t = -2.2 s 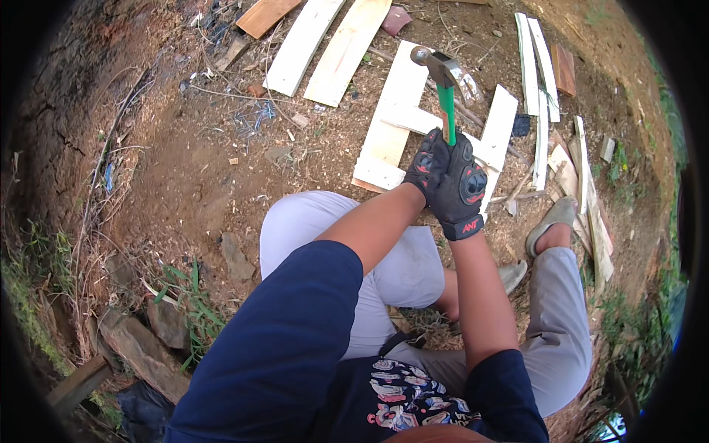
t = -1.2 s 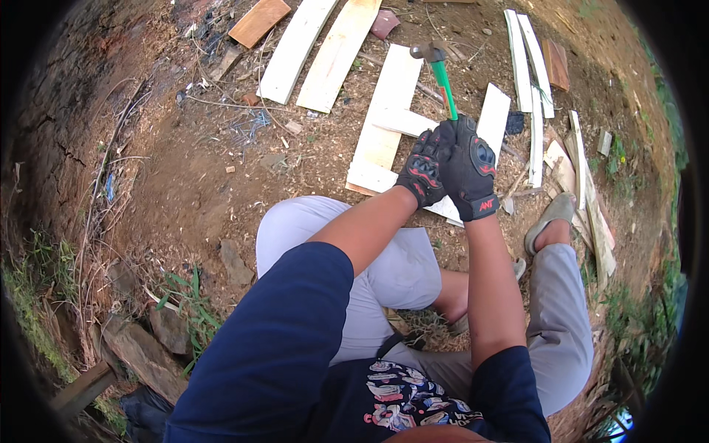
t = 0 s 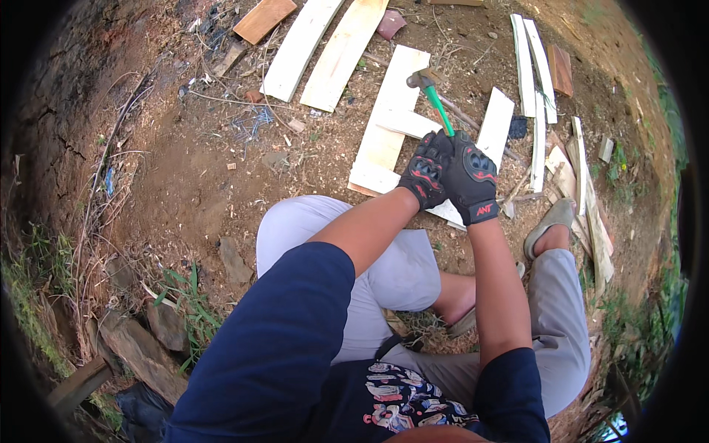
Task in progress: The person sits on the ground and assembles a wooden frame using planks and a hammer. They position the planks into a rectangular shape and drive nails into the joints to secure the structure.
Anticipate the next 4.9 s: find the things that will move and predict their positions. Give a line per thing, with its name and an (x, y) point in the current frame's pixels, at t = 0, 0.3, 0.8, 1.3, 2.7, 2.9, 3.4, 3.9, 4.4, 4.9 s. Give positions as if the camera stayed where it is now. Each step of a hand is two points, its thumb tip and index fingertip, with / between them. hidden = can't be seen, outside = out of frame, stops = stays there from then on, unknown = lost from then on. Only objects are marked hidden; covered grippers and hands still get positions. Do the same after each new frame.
claw hammer with green handle: (435, 103) (419, 114) (479, 91) (420, 112) (608, 190) (607, 182) (606, 176) (621, 180) (615, 191) (617, 195)
left hand: (461, 183)/(461, 145) (458, 181)/(461, 142) (462, 180)/(462, 140) (463, 185)/(464, 145) (436, 135)/(441, 111) (431, 131)/(441, 115) (429, 135)/(438, 113) (277, 108)/(266, 85) (263, 126)/(251, 117) (254, 118)/(248, 117)
right hand: (445, 148)/(453, 143) (439, 155)/(445, 145) (457, 141)/(460, 133) (441, 143)/(448, 133) (602, 243)/(596, 253) (606, 239)/(597, 251) (608, 240)/(598, 251) (620, 241)/(609, 249) (617, 250)/(607, 260) (618, 250)/(607, 262)

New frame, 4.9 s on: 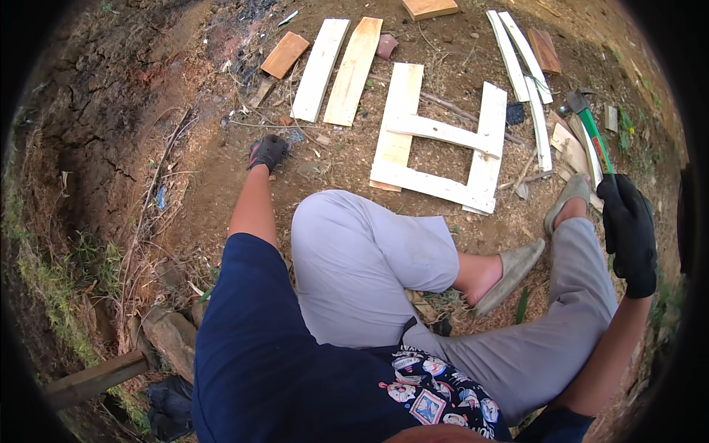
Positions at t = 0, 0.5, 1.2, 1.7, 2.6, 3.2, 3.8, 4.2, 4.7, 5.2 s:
claw hammer with green handle: (590, 128) (566, 147) (494, 179) (499, 182) (455, 140) (429, 124) (427, 127) (436, 122) (420, 134) (426, 118)
left hand: (284, 142)/(279, 142) (358, 101)/(359, 104) (407, 122)/(400, 118) (408, 121)/(404, 118) (412, 126)/(408, 121) (413, 128)/(408, 122) (411, 128)/(407, 125) (406, 128)/(407, 113) (386, 112)/(375, 106) (391, 111)/(380, 106)
right hand: (608, 180)/(604, 197) (581, 194)/(581, 207) (493, 207)/(493, 215) (492, 210)/(494, 218) (463, 183)/(467, 174) (438, 168)/(445, 148) (437, 173)/(445, 153) (438, 172)/(447, 149) (434, 173)/(439, 150) (436, 164)/(442, 142)

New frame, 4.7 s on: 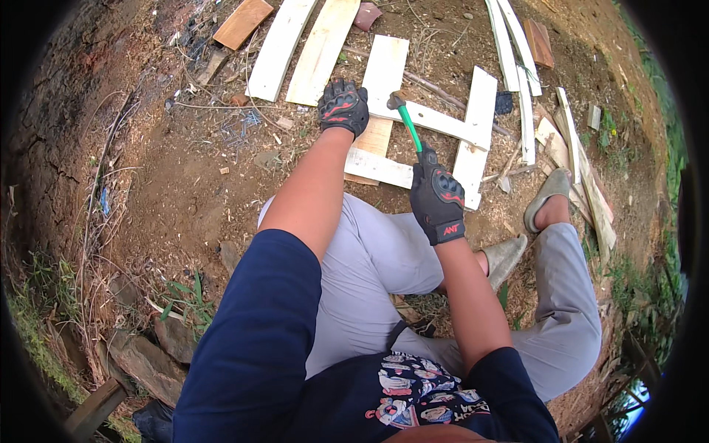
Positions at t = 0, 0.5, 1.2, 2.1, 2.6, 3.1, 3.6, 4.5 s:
claw hammer with green handle: (408, 122) (420, 105) (414, 106) (446, 75) (456, 79) (416, 120) (412, 117) (413, 112)
right hand: (422, 167)/(429, 142) (429, 161)/(437, 136) (433, 152)/(437, 133) (443, 140)/(455, 114) (442, 143)/(455, 121) (433, 152)/(439, 134) (431, 158)/(435, 138) (426, 157)/(432, 135)

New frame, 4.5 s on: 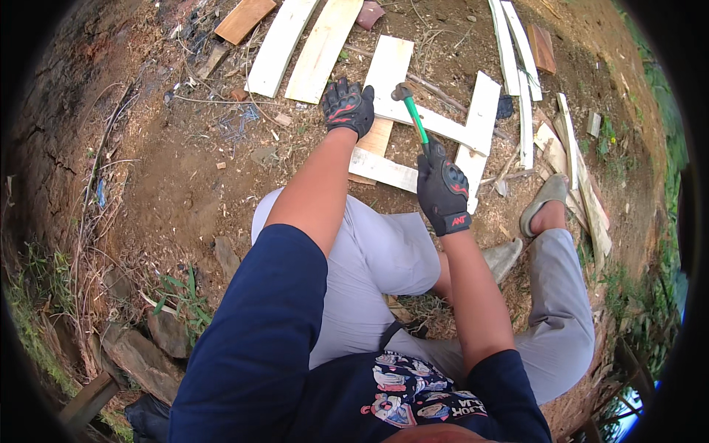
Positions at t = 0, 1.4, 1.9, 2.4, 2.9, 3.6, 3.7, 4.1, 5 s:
claw hammer with green handle: (413, 112) (478, 56) (559, 200) (582, 202) (576, 207) (580, 203) (580, 204) (591, 218) (579, 221)
left hand: (368, 87)/(353, 82) (271, 25)/(289, 31) (312, 29)/(315, 50) (242, 110)/(234, 101) (237, 124)/(233, 113) (253, 110)/(244, 106) (249, 109)/(241, 106) (245, 75)/(238, 76) (469, 128)/(463, 120)
right hand: (424, 158)/(431, 137) (507, 129)/(510, 96) (584, 237)/(576, 224) (596, 237)/(590, 228) (594, 242)/(588, 231) (598, 243)/(592, 228) (597, 244)/(590, 226) (596, 249)/(591, 235) (592, 256)/(586, 239)

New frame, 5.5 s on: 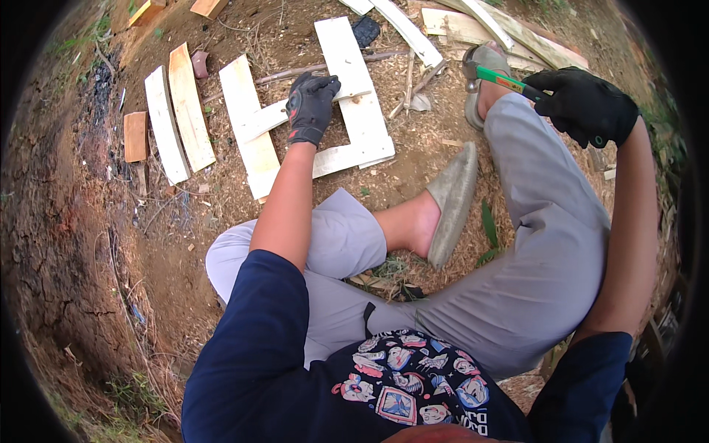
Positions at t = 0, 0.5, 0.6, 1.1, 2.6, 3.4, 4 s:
claw hammer with green handle: (498, 80) (501, 82) (505, 81) (490, 79) (363, 92) (365, 81) (372, 95)
left hand: (337, 85)/(332, 80) (338, 86)/(334, 80) (339, 85)/(334, 80) (339, 89)/(334, 84) (350, 89)/(346, 87) (351, 91)/(346, 88) (315, 83)/(305, 81)
right hand: (546, 109)/(531, 90) (546, 111)/(533, 95) (548, 110)/(535, 96) (531, 106)/(524, 93) (385, 135)/(388, 112) (384, 133)/(388, 109) (391, 132)/(395, 121)

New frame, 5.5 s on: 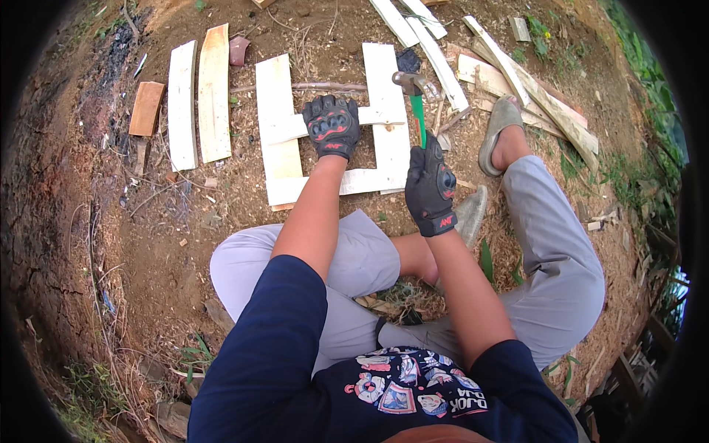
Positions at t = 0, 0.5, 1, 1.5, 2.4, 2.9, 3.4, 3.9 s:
claw hammer with green handle: (418, 109) (400, 129) (402, 122) (415, 99) (428, 94) (456, 87) (448, 101) (404, 118)
right hand: (413, 153)/(418, 139) (414, 158)/(416, 146) (409, 164)/(412, 159) (410, 144)/(416, 149) (422, 136)/(427, 144) (432, 134)/(434, 137) (418, 145)/(425, 143) (407, 160)/(413, 164)

